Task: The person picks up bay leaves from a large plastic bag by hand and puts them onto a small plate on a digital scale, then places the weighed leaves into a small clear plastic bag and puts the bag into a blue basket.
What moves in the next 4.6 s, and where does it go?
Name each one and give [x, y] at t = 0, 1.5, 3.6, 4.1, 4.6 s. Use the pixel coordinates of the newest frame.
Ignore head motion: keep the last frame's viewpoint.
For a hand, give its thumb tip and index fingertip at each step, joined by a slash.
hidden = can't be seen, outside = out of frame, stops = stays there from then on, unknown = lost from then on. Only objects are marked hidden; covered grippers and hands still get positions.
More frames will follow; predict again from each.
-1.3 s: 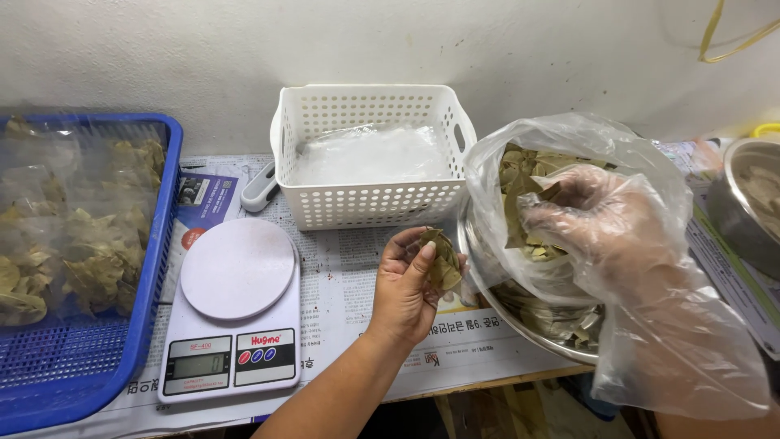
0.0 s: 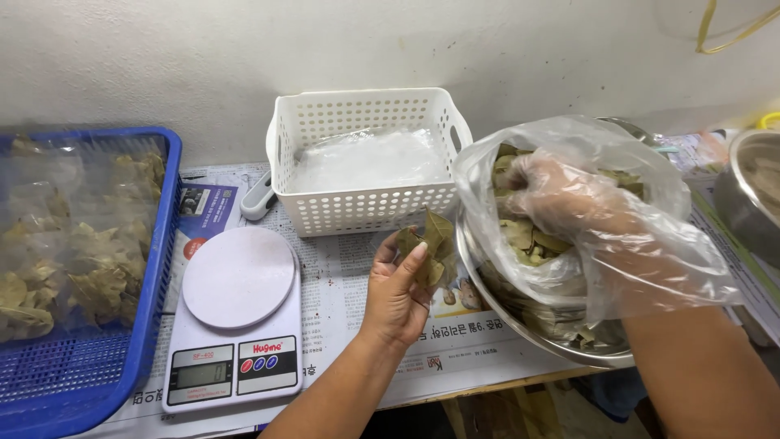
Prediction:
small clear plastic bag of bay leaves: [433, 248] [461, 251] [504, 220] [486, 222] [359, 241]
pinch of dried bay leaves: [512, 189] [580, 175] hidden hidden hidden
left hand: [424, 248]/[411, 233] [447, 251]/[434, 234] [465, 209]/[467, 199] [471, 229]/[453, 194] [358, 255]/[335, 226]
right hand: [507, 206]/[500, 198] [569, 180]/[575, 175] [563, 202]/[559, 193] [544, 181]/[544, 178] [380, 246]/[389, 189]

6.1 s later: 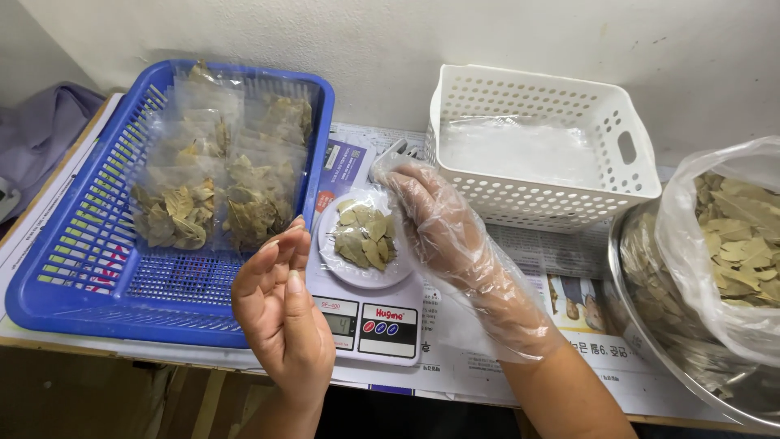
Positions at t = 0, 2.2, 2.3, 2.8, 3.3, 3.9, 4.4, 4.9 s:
small clear plastic bag of bay leaves: [367, 229] [359, 247] [356, 250] [358, 247] [145, 215] [174, 214] stops
left hand: [292, 281]/[272, 253] [341, 317]/[348, 241] [341, 321]/[348, 243] [299, 380]/[299, 283] [155, 219]/[145, 166] [193, 278]/[192, 264] [178, 282]/[183, 270] [394, 166]/[418, 168]
right hand: [398, 198]/[386, 170] [376, 219]/[388, 223] [383, 229]/[380, 212] [386, 217]/[380, 188] [161, 191]/[145, 178] [168, 172]/[153, 166] [341, 293]/[336, 259] [506, 282]/[502, 253]

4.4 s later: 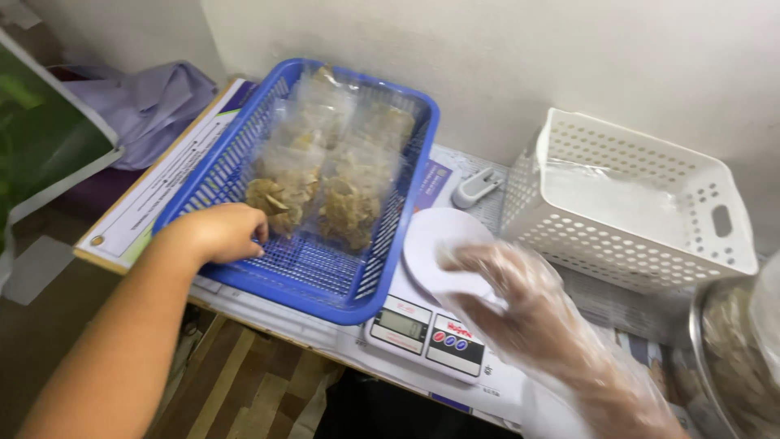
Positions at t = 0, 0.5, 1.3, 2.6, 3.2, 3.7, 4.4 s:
small clear plastic bag of bay leaves: hidden hidden [574, 203] [702, 361] [622, 372] [632, 332] [674, 326]
left hand: [258, 254]/[262, 245] [496, 190]/[517, 197] [566, 222]/[563, 216] [658, 341]/[685, 337] [592, 364]/[576, 329] [610, 316]/[586, 293] [659, 303]/[623, 282]
right hand: [448, 292]/[450, 260] [579, 319]/[580, 291] [615, 318]/[610, 298] [769, 395]/[741, 373] [697, 382]/[693, 423] [749, 354]/[756, 287] outside

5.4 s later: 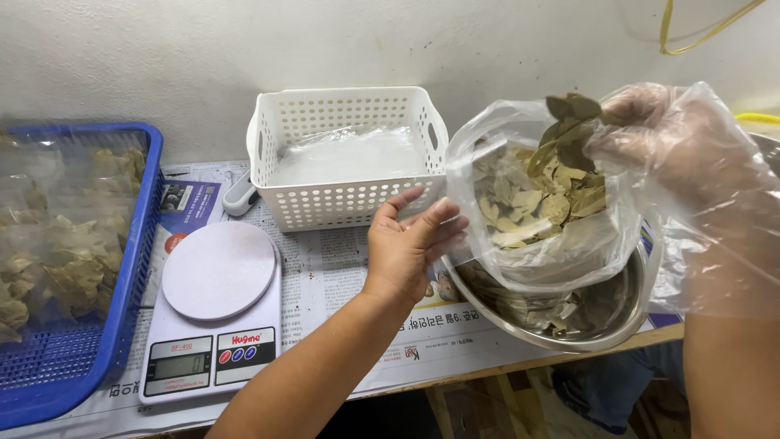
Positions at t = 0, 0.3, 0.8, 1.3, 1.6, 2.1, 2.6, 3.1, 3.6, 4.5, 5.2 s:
small clear plastic bag of bay leaves: [469, 201] [464, 209] [469, 211] [474, 207] [470, 204] [477, 193] [484, 198] [484, 209] [486, 212] [401, 228] [446, 240]
handful of dried bay leaves: [568, 132] [584, 122] [587, 115] [564, 115] [554, 142] [533, 158] [518, 183] [506, 200] [489, 217] hidden hidden
left hand: [444, 206]/[420, 195] [442, 198]/[416, 196] [449, 203]/[421, 202] [455, 199]/[433, 193] [454, 196]/[423, 188] [454, 195]/[419, 190] [460, 192]/[434, 183] [457, 205]/[437, 197] [447, 209]/[437, 190] [385, 230]/[374, 201] [428, 241]/[413, 213]
right hand: [582, 147]/[589, 136] [600, 135]/[610, 131] [609, 127]/[621, 116] [584, 133]/[594, 119] [557, 162]/[572, 147] [545, 180]/[552, 175] [536, 186]/[540, 169] [529, 176]/[532, 176] [541, 197]/[525, 172] [549, 174]/[551, 174] [491, 217]/[492, 209]

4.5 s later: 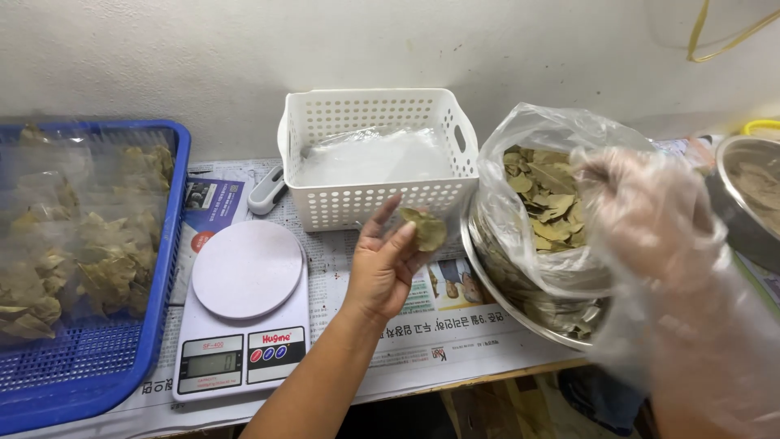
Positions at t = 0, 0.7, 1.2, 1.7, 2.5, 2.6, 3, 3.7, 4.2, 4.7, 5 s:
small clear plastic bag of bay leaves: [427, 227] [472, 239] [475, 240] [493, 248] [506, 235] [506, 228] [498, 242] [459, 237] [486, 244] [487, 242] [506, 239]
pinch of dried bay leaves: hidden hidden [553, 181] [589, 166] [524, 194] hidden hidden hidden hidden hidden hidden
pinch of dried bay leaves: hidden hidden hidden hidden hidden hidden hidden hidden [613, 165] [584, 171] [541, 210]
left hand: [411, 229]/[398, 200] [455, 240]/[438, 212] [459, 238]/[442, 213] [475, 248]/[462, 222] [491, 241]/[479, 213] [495, 243]/[479, 210] [487, 243]/[471, 216] [458, 238]/[439, 222] [485, 246]/[467, 225] [485, 244]/[470, 220] [503, 251]/[486, 220]
right hand: [581, 175]/[583, 175] [518, 217]/[518, 209] [541, 189]/[541, 183] [583, 184]/[583, 178] [575, 164]/[561, 157] [554, 188]/[544, 186] [585, 166]/[543, 192] [554, 171]/[555, 171] [603, 189]/[618, 158] [636, 177]/[623, 163] [562, 205]/[561, 201]

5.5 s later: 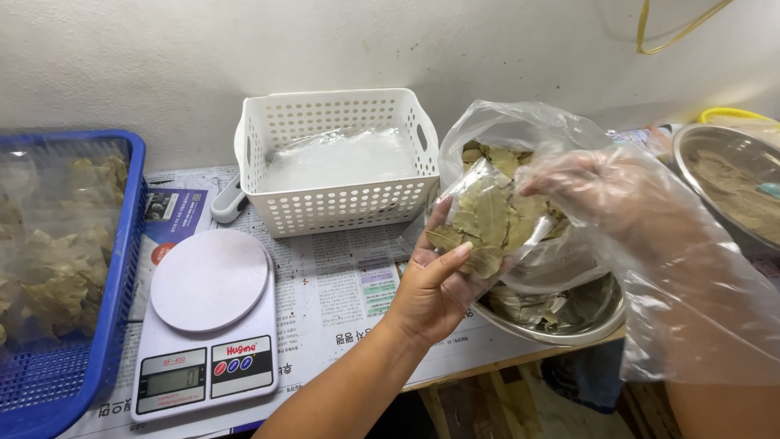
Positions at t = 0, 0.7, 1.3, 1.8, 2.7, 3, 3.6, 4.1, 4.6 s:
small clear plastic bag of bay leaves: [478, 222] [469, 246] [418, 231] [456, 232] [477, 228] [470, 228] [377, 247] [175, 272] [164, 285]
pinch of dried bay leaves: hidden hidden hidden [561, 138] [498, 207] hidden hidden hidden hidden
left hand: [469, 251]/[449, 204] [468, 263]/[465, 217] [421, 238]/[410, 214] [455, 246]/[444, 220] [474, 250]/[457, 220] [469, 253]/[453, 226] [377, 275]/[355, 246] [22, 383]/outside [53, 364]/[5, 344]
right hand: [534, 189]/[514, 183] [529, 214]/[497, 215] [494, 197]/[496, 201] [630, 94]/[573, 123] [519, 204]/[515, 205] [540, 173]/[531, 184] [410, 232]/[415, 191] [215, 237]/[221, 235] [253, 271]/[250, 251]

